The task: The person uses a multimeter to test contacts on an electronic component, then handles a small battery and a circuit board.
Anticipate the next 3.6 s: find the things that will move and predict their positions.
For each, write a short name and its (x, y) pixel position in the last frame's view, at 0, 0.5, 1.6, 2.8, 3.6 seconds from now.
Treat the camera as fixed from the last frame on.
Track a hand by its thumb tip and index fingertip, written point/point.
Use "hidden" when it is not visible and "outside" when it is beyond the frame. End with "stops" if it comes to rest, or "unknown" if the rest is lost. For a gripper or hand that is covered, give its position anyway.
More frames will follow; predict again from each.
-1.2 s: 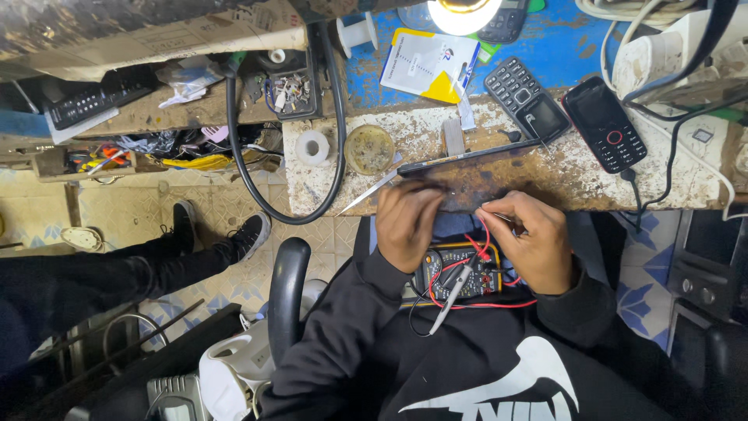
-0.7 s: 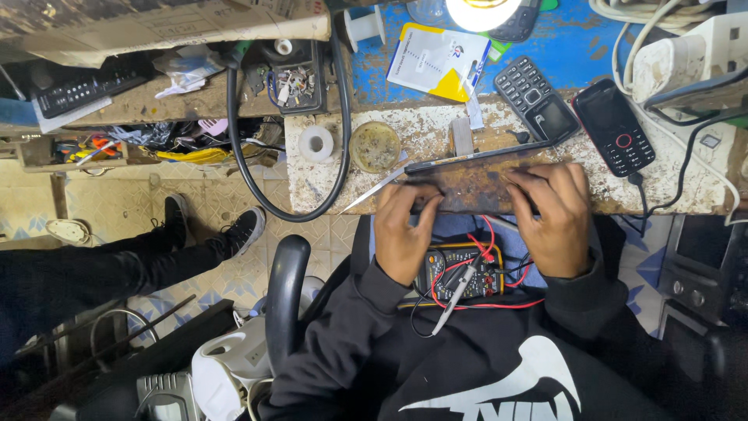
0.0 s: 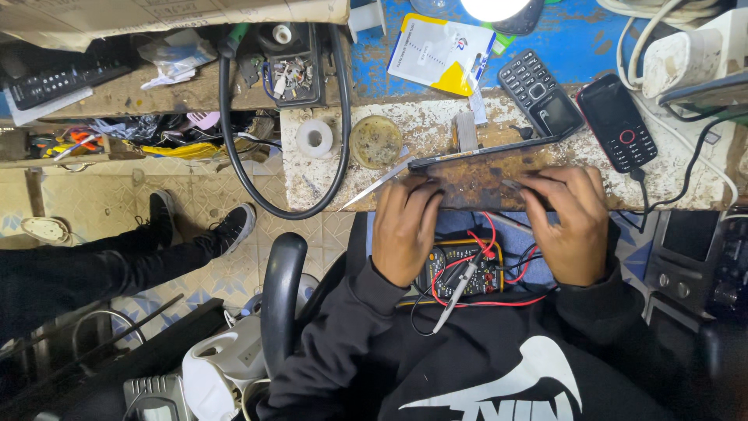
grey multimeter probe with black lead: (456, 297) (453, 293) (416, 375) (414, 367) (409, 269)
grey and red multimeter probe with red lead: (514, 223) (523, 226) (561, 372) (543, 360) (506, 248)
left hand: (437, 197)/(438, 189) (453, 290)/(476, 280) (442, 373)/(461, 342) (439, 359)/(461, 333) (432, 245)/(430, 226)
right hand: (525, 187)/(524, 179) (521, 239)/(522, 221) (545, 365)/(514, 323) (520, 336)/(507, 322) (475, 219)/(487, 208)

